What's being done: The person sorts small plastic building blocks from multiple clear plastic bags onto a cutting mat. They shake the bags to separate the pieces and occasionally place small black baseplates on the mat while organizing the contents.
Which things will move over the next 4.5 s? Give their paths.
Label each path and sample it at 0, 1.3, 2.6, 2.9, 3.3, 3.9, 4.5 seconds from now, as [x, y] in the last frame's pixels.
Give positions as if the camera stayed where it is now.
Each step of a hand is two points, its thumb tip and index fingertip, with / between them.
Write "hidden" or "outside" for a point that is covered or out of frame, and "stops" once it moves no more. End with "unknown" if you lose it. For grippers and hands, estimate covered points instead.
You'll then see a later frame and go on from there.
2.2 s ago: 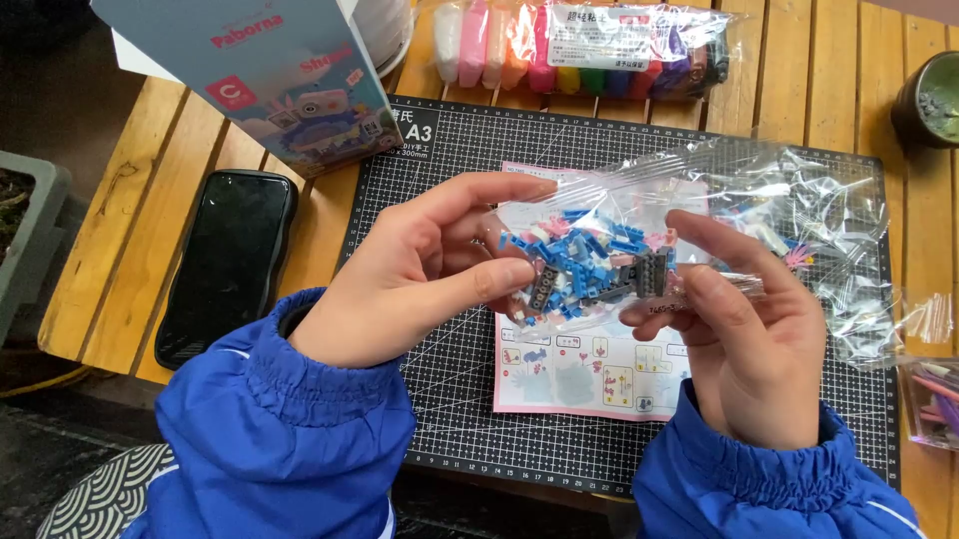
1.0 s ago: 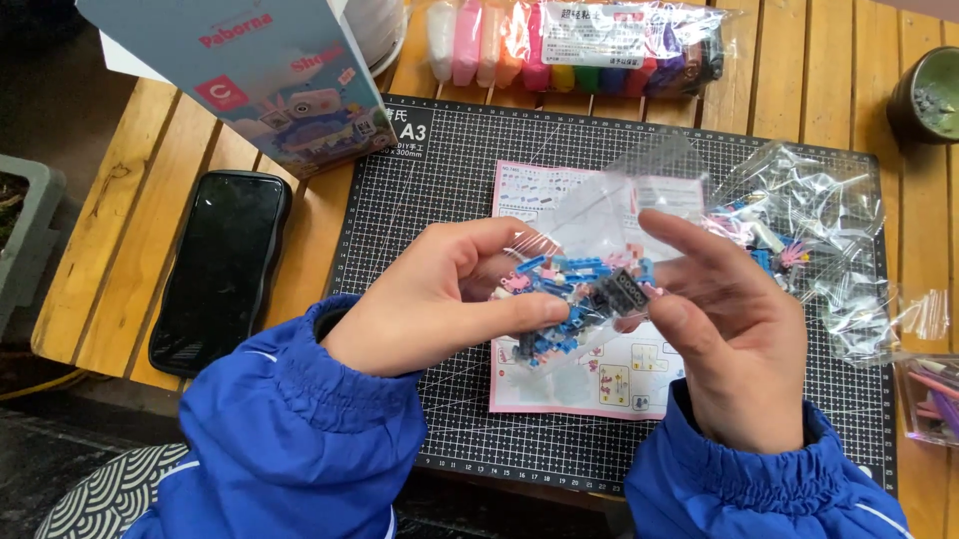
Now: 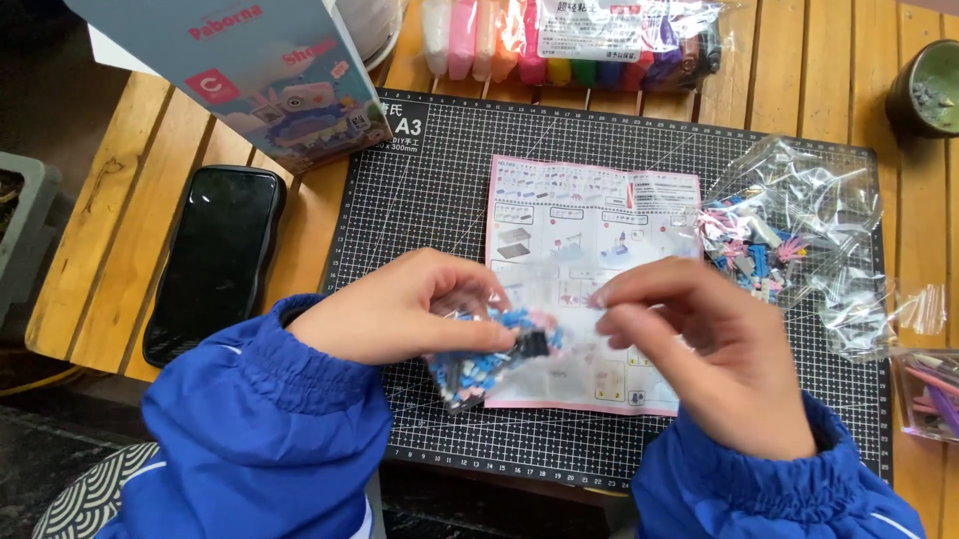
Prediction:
clear bag of mostly blue blocks: [502, 341] [482, 374] [493, 362] [494, 352] [472, 314] [444, 294] [400, 269]
small dark gray studded plate: hidden hidden hidden [524, 344] [634, 254] [620, 251] [620, 251]
small dark gray studded plate: hidden hidden hidden [540, 341] [645, 249] [625, 248] [628, 257]
left hand: [512, 344]/[504, 331] [493, 362]/[492, 348] [511, 338]/[489, 324] [502, 337]/[510, 320] [478, 304]/[477, 286] [456, 282]/[456, 269] [397, 255]/[395, 240]
right hand: [618, 312]/[607, 302] [550, 370]/[517, 347] [523, 367]/[521, 349] [557, 343]/[556, 320] [653, 240]/[648, 237] [632, 237]/[629, 234] [632, 269]/[640, 240]

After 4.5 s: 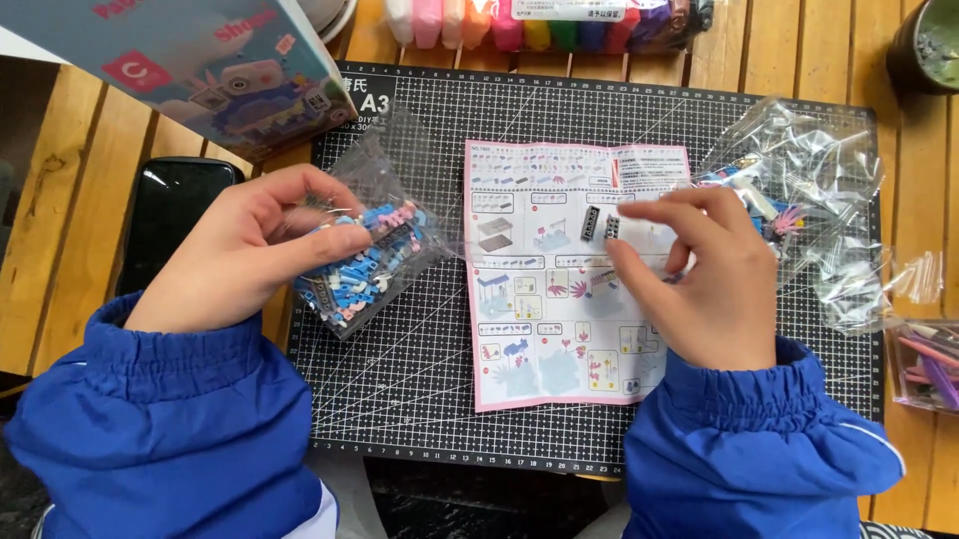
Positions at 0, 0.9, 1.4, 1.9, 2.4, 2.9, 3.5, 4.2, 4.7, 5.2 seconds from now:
clear bag of mostly blue blocks: [367, 252] [386, 250] [447, 260] [483, 239] [393, 215] [398, 231] [413, 235] [431, 252] [469, 281] [503, 221]
pink-bordered instruction sheet: [580, 274] [580, 274] [577, 269] [573, 268] [488, 241] [490, 241] [501, 246] [523, 264] stops
small dark gray studded plate: [590, 223] [590, 223] [609, 224] [604, 227] [657, 227] [640, 229] [632, 229] [580, 226] stops
small dark gray studded plate: [611, 228] [627, 232] [615, 225] [603, 229] [659, 230] [644, 231] [640, 228] [589, 225] stops
small dark gray studded plate: hidden hidden hidden hidden hidden hidden hidden hidden [499, 280] [532, 239]
left hand: [362, 236]/[361, 220] [380, 238]/[380, 221] [451, 245]/[475, 219] [479, 213]/[493, 208] [388, 183]/[398, 186] [396, 206]/[415, 201] [411, 210]/[428, 207] [431, 228]/[428, 235] [480, 248]/[479, 249] [491, 258]/[480, 159]
right hand: [616, 240]/[624, 209] [644, 217]/[633, 202] [592, 236]/[611, 206] [598, 237]/[600, 195] [646, 227]/[657, 206] [658, 251]/[651, 202] [633, 247]/[640, 210] [594, 225]/[594, 200] [612, 268]/[579, 244] [626, 244]/[671, 205]

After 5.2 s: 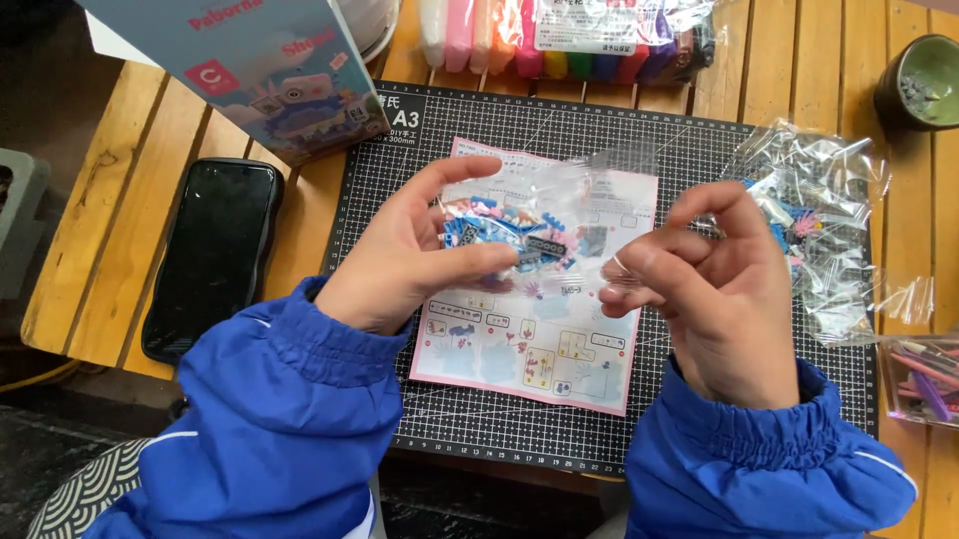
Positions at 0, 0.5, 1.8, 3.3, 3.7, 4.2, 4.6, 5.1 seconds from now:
clear bag of mostly blue blocks: [521, 228] [534, 250] [503, 211] [542, 242] [537, 244] [519, 247] [522, 251] [539, 253]
small dark gray studded plate: [545, 247] [553, 281] [611, 245] stops
small dark gray studded plate: hidden hidden hidden [528, 267] [519, 269] [503, 267] [510, 272] [540, 271]
left hand: [510, 259]/[501, 172] [520, 276]/[516, 183] [488, 226]/[471, 150] [471, 241]/[511, 162] [468, 239]/[505, 170] [466, 233]/[495, 174] [489, 254]/[511, 179] [531, 283]/[514, 161]
right hand: [632, 252]/[674, 219] [592, 287]/[565, 274] [628, 224]/[625, 199] [682, 243]/[689, 220] [630, 259]/[667, 229] [616, 271]/[592, 256] [584, 284]/[549, 281] [571, 294]/[571, 273]

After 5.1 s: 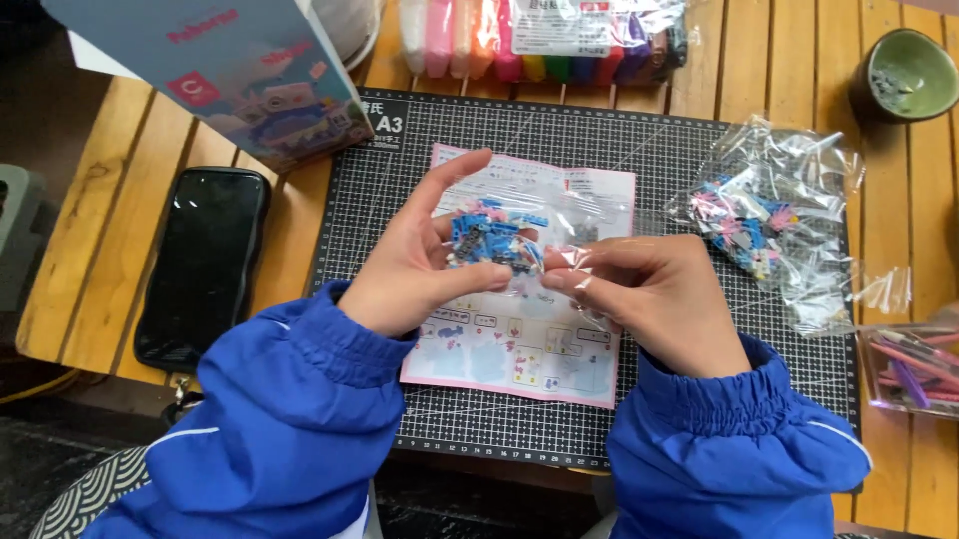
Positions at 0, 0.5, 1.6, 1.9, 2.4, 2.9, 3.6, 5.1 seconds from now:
clear bag of mostly blue blocks: [517, 246] [515, 228] [486, 187] [485, 188] [516, 221] [532, 239] [534, 245] [532, 252]
small dark gray studded plate: [518, 264] [527, 252] [602, 242] [602, 244] hidden hidden hidden hidden
small dark gray studded plate: hidden hidden [425, 196] [427, 198] [465, 219] [495, 241] [494, 245] hidden
left hand: [509, 275]/[491, 157] [517, 261]/[504, 166] [469, 214]/[449, 142] [470, 215]/[451, 145] [480, 234]/[488, 159] [484, 243]/[474, 224] [475, 244]/[509, 208] [490, 243]/[497, 191]
right hand: [549, 286]/[550, 266] [542, 260]/[552, 259] [623, 233]/[614, 238] [653, 199]/[647, 195] [592, 244]/[568, 222] [576, 266]/[547, 245] [592, 266]/[535, 260] [566, 260]/[513, 222]

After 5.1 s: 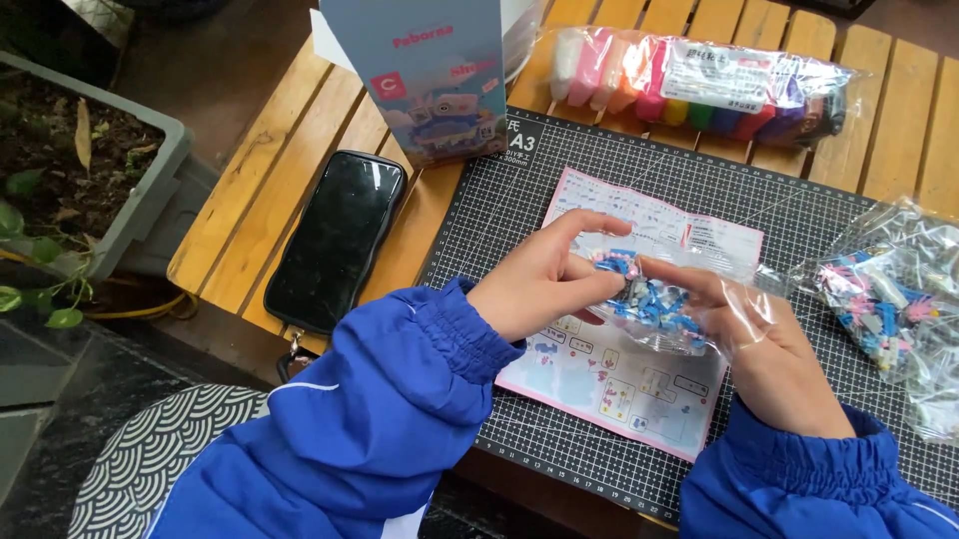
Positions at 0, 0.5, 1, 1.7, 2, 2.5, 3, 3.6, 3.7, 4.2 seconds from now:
clear bag of mostly blue blocks: [659, 299] [653, 298] [655, 285] [660, 307] [657, 290] [676, 272] [670, 274] [666, 272] stops
left hand: [622, 282]/[631, 233] [628, 279]/[633, 211] [617, 278]/[632, 205] [624, 308]/[649, 213] [624, 281]/[631, 196] [642, 283]/[636, 198] [639, 291]/[638, 212] [644, 283]/[631, 213] [647, 289]/[637, 226] [646, 287]/[614, 253]
right hand: [696, 315]/[641, 265] [694, 315]/[645, 276] [700, 307]/[662, 289] [689, 294]/[647, 302] [672, 313]/[648, 280] [682, 292]/[668, 262] [681, 297]/[668, 276] [670, 294]/[665, 278] [667, 296]/[664, 283] [671, 296]/[661, 273]

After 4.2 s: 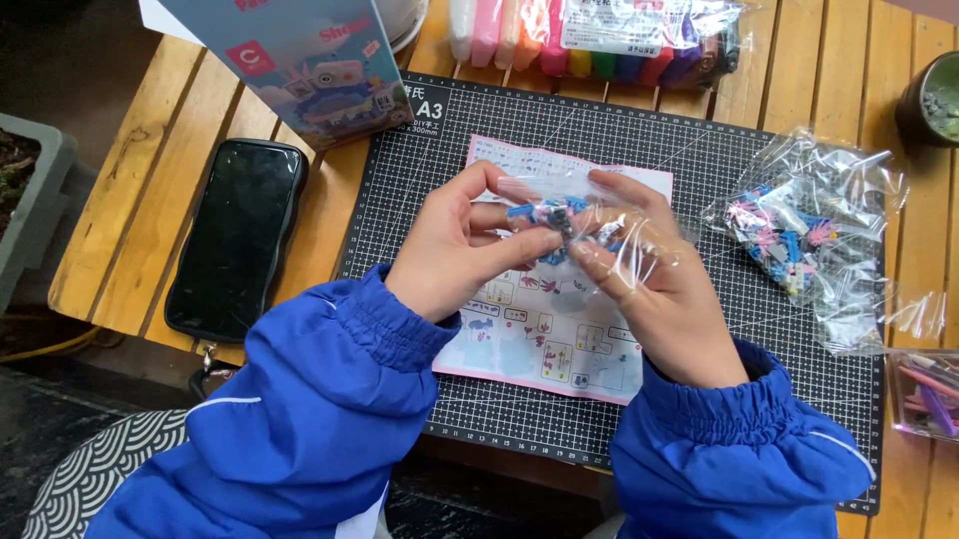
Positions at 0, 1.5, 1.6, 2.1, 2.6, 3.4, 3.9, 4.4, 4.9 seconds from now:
clear bag of mostly blue blocks: [569, 229] [555, 232] [555, 232] [564, 234] [565, 229] [549, 187] [521, 172] [531, 177] [583, 189]
small dark gray studded plate: [559, 220] hidden hidden [568, 217] [575, 226] [721, 209] [643, 256] [644, 249] hidden
left hand: [554, 242]/[520, 211] [522, 227]/[523, 195] [521, 227]/[522, 195] [535, 233]/[534, 204] [537, 233]/[539, 208] [508, 199]/[506, 172] [486, 184]/[477, 162] [489, 190]/[478, 166] [532, 221]/[530, 173]
right hand: [579, 248]/[568, 227] [585, 251]/[559, 252] [592, 259]/[559, 256] [591, 228]/[597, 200] [595, 228]/[602, 205] [726, 205]/[740, 184] [650, 279]/[656, 248] [649, 269]/[656, 235] [678, 268]/[674, 210]

